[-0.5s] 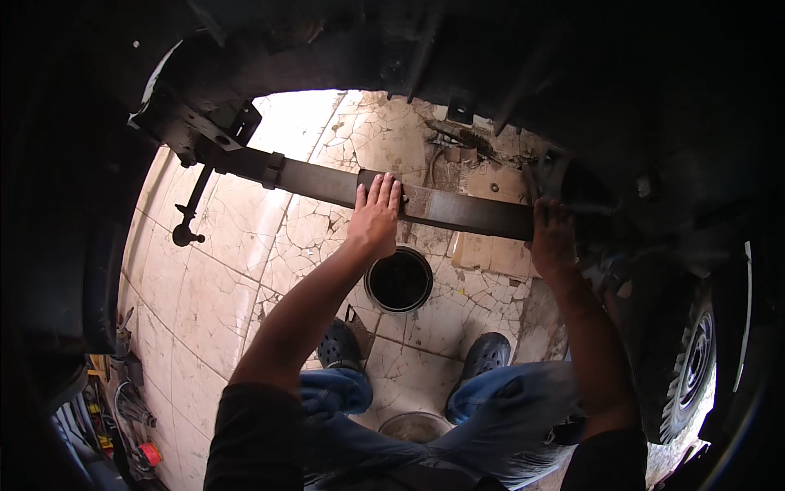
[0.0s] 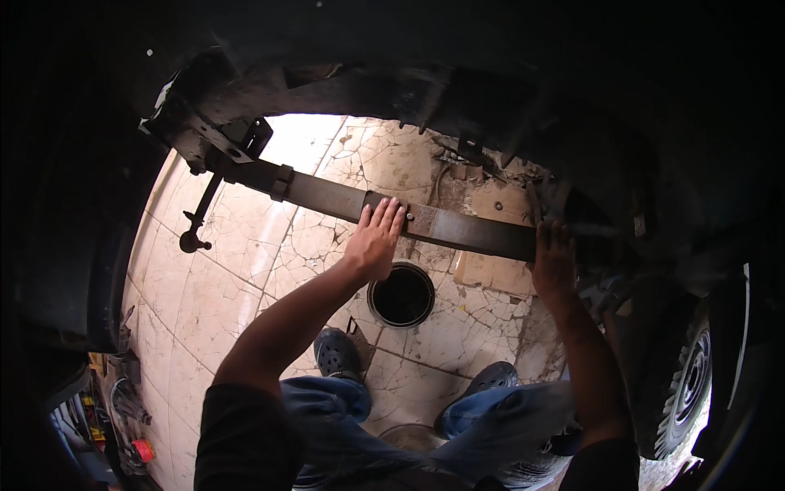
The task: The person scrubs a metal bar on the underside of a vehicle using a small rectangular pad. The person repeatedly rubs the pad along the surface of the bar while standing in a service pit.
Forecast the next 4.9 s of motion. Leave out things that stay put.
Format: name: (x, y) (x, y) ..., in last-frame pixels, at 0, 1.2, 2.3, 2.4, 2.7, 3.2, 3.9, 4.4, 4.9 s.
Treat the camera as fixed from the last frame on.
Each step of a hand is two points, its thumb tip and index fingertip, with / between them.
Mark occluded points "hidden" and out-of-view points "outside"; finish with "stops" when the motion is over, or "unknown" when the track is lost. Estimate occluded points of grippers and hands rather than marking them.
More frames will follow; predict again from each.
small dark rectangular sanding pad: (385, 212) (396, 203) (388, 217) (385, 215) (394, 210) (374, 203) (353, 198) (389, 208) (397, 210)
left hand: (384, 254)/(398, 207) (401, 235)/(409, 196) (392, 249)/(402, 213) (388, 246)/(399, 210) (388, 242)/(404, 202) (380, 238)/(394, 198) (362, 229)/(369, 186) (382, 241)/(398, 198) (388, 237)/(406, 200)

